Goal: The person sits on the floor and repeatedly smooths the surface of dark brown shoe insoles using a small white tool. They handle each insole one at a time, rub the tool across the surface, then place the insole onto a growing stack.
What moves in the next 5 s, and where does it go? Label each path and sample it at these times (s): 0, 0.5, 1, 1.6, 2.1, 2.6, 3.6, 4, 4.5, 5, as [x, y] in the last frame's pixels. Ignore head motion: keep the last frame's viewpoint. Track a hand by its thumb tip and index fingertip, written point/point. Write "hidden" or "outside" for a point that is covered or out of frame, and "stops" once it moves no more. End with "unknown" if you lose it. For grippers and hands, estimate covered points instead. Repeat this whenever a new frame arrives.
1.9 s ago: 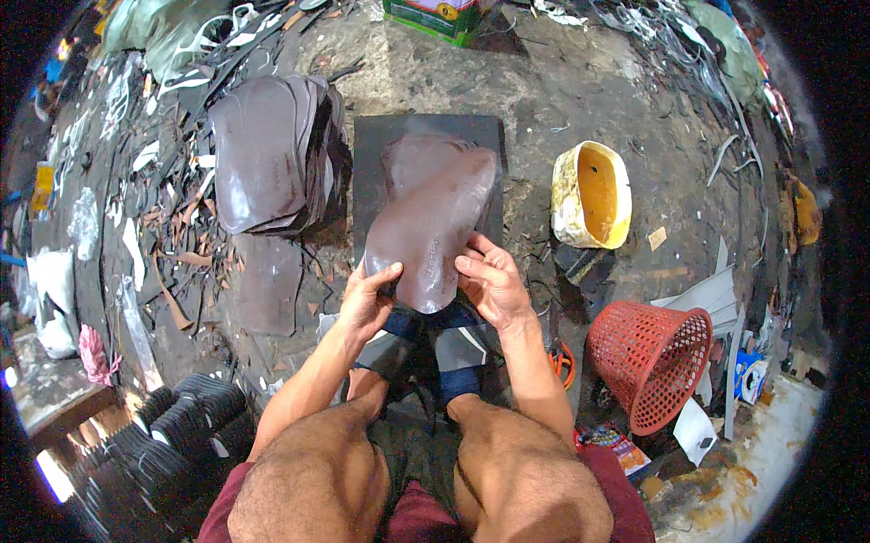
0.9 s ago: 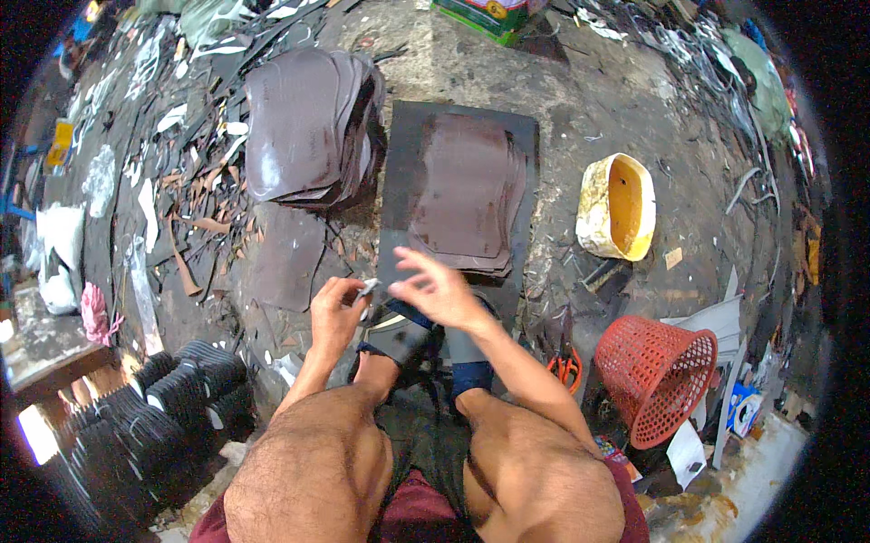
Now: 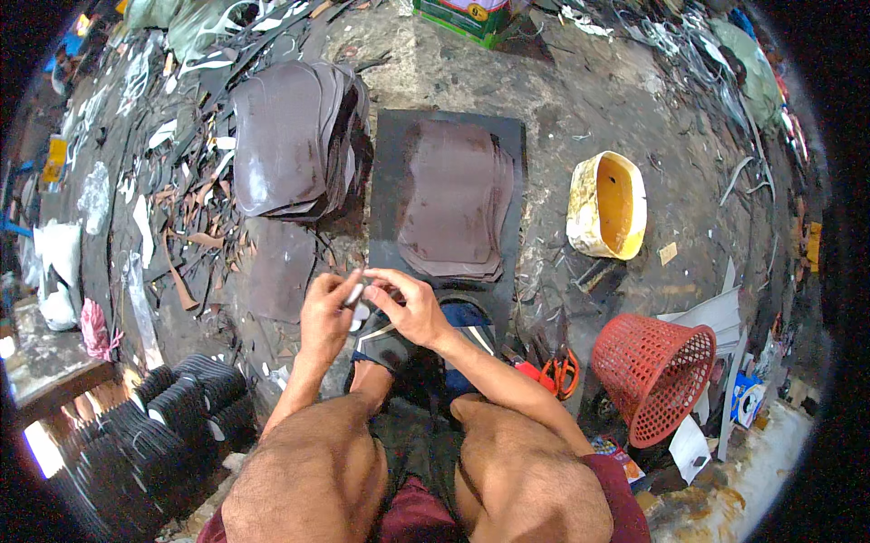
dark brown insole sheet: [451, 197] [451, 197] [451, 197] [458, 181] [441, 188] [442, 178] [449, 194] [455, 219] [294, 119] [293, 133]
small white teardrop piece: [355, 293] [430, 288] [438, 281] [444, 250] [444, 246] [445, 242] hidden hidden hidden hidden
left hand: [353, 298]/[358, 270] [389, 273]/[386, 256] [429, 284]/[423, 268] [439, 257]/[425, 250] [433, 271]/[436, 250] [434, 263]/[444, 242] [424, 239]/[415, 221] [425, 259]/[423, 244] [273, 183]/[258, 157] [349, 295]/[346, 273]
right hand: [377, 289]/[376, 275] [446, 258]/[445, 249] [471, 267]/[471, 257] [486, 232]/[487, 221] [448, 262]/[452, 247] [466, 241]/[465, 232] [463, 239]/[475, 222] [474, 251]/[470, 229] [460, 250]/[468, 213] [502, 183]/[502, 186]

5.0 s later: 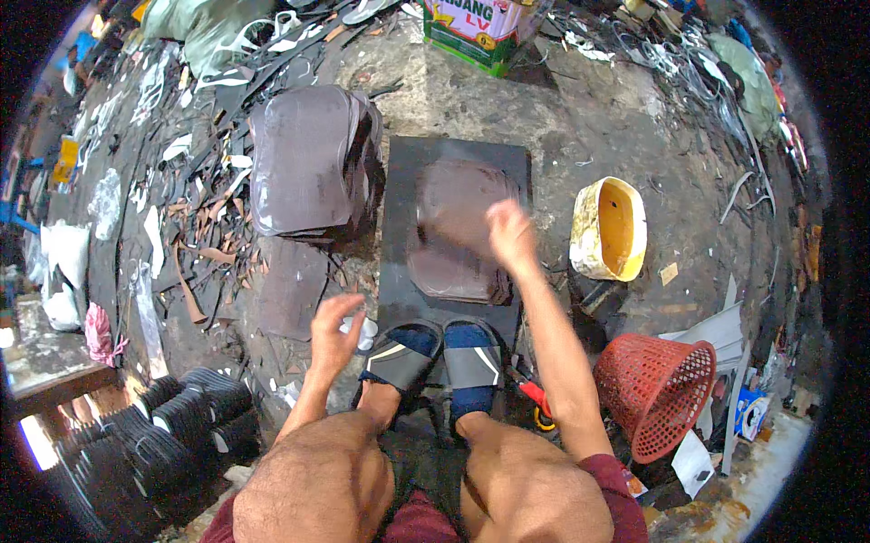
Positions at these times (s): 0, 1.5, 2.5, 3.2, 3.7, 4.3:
dark brown insole sheet: [462, 210] [452, 214] [452, 214] [461, 154] [439, 203] [431, 215]
small white teardrop piece: hidden [367, 305] [387, 251] [447, 254] [448, 264] hidden
left hand: [350, 318]/[347, 297] [369, 323]/[356, 302] [381, 264]/[381, 254] [443, 279]/[446, 262] [434, 287]/[443, 267] [444, 294]/[435, 279]
right hand: [495, 208]/[494, 211] [383, 315]/[381, 294] [385, 330]/[383, 323] [490, 234]/[492, 221] [466, 260]/[463, 249] [456, 276]/[457, 267]

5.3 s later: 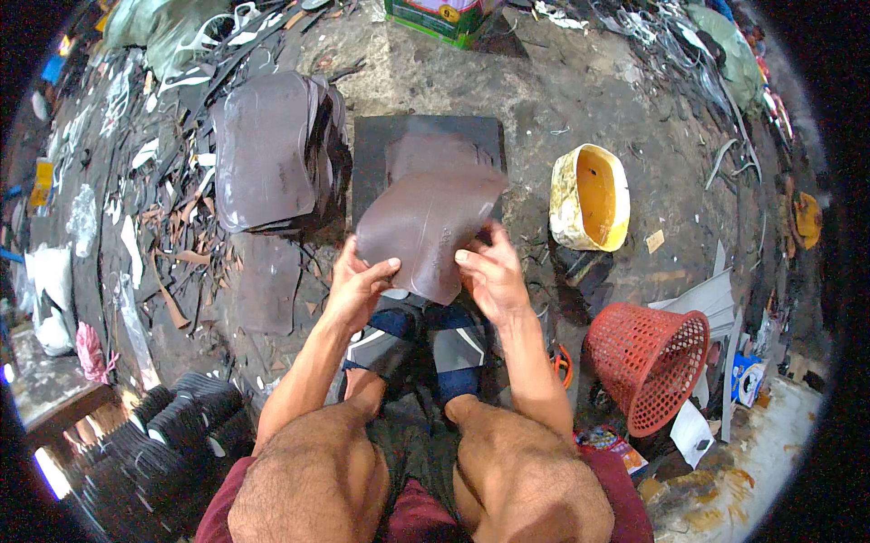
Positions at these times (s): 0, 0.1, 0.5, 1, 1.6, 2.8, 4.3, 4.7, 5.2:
dark brown insole sheet: [428, 231] [422, 228] [437, 193] [427, 191] [436, 154] [419, 190] [350, 192] [254, 155] [254, 155]
small white teardrop piece: [396, 293] [396, 293] [396, 293] [390, 273] [427, 232] [431, 255] hidden hidden hidden
stack of white teardrop pieces: hidden hidden hidden hidden hidden hidden hidden [279, 394] [290, 370]
left hand: [396, 260]/[380, 228] [395, 278]/[397, 250] [359, 267]/[360, 254] [385, 273]/[377, 268] [430, 251]/[429, 237] [432, 274]/[426, 256] [320, 242]/[267, 192] [223, 270]/[194, 268] [315, 369]/[281, 361]
right hand: [465, 251]/[480, 214] [476, 252]/[513, 209] [469, 188]/[493, 160] [443, 263]/[443, 241] [491, 200]/[485, 197] [439, 240]/[439, 232] [437, 261]/[452, 197] [420, 285]/[417, 263] [350, 323]/[354, 312]

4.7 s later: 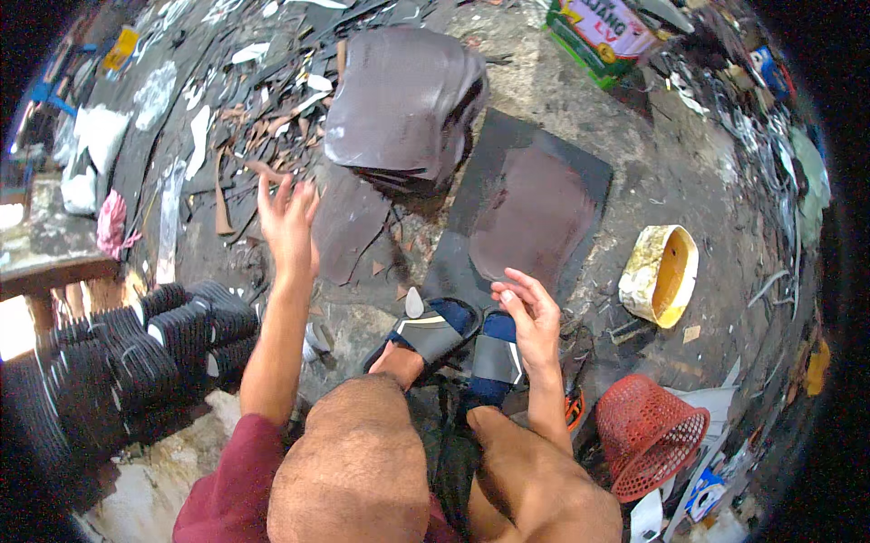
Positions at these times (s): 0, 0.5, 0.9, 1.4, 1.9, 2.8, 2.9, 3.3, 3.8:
stack of white teardrop pieces: [313, 339] [334, 320] [408, 289] [401, 295] [410, 286] [407, 297] [404, 303] stops
left hand: [308, 195]/[274, 181] [351, 326]/[320, 306] [423, 299]/[410, 271] [390, 262]/[392, 251] [422, 294]/[409, 268] [401, 271]/[408, 271] [398, 267]/[406, 269] stops
right hand: [504, 291]/[507, 270] [413, 298]/[419, 288] [424, 278]/[420, 269] [417, 296]/[413, 285] [416, 285]/[417, 278] [433, 284]/[435, 276] [417, 303]/[418, 294] stops

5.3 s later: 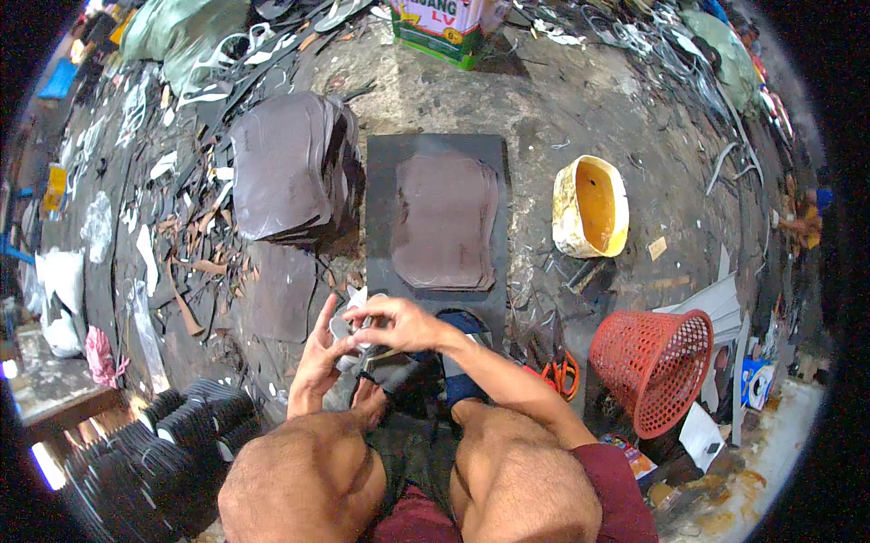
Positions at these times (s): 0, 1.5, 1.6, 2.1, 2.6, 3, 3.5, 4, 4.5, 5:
dark brown insole sheet: [442, 220] [442, 220] [442, 220] [476, 114] [510, 101] [457, 142] [433, 189] [426, 199] [427, 202] [431, 206]
small white teardrop piece: hidden [371, 288] [368, 287] [424, 260] [438, 249] [439, 248] [439, 250] [437, 262] hidden hidden
left hand: [362, 346]/[332, 295] [377, 295]/[371, 282] [376, 296]/[368, 275] [422, 270]/[412, 266] [436, 273]/[442, 257] [434, 277]/[438, 259] [431, 275]/[439, 258] [434, 279]/[437, 261] [433, 282]/[437, 263] [396, 243]/[380, 243]
right hand: [358, 328]/[351, 313] [473, 287]/[475, 272] [464, 288]/[463, 274] [536, 101]/[538, 105] [587, 114]/[582, 115] [465, 226]/[464, 216] [460, 243]/[461, 235] [449, 253]/[447, 246] [449, 258]/[449, 250] [450, 273]/[451, 259]

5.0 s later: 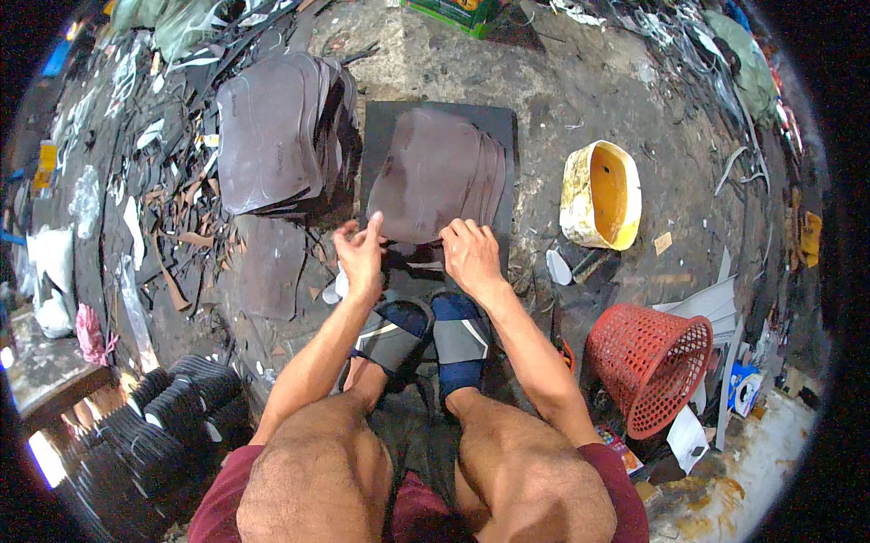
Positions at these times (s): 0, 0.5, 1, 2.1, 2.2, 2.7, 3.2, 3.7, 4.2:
dark brown insole sheet: [426, 179] [426, 210] [427, 211] [444, 142] [420, 137] [429, 161] [424, 175] [424, 182] [433, 187]
left hand: [387, 218]/[369, 217] [412, 244]/[404, 223] [368, 294]/[383, 262] [425, 245]/[428, 238] [424, 248]/[427, 237] [427, 254]/[432, 237] [429, 258]/[428, 242] [430, 269]/[426, 253] [407, 234]/[386, 203]
right hand: [443, 251]/[445, 236] [455, 228]/[451, 211] [474, 247]/[500, 198] [489, 191]/[482, 187] [467, 207]/[462, 192] [459, 218]/[461, 210] [445, 236]/[444, 225] [448, 248]/[446, 244] [444, 236]/[449, 214]

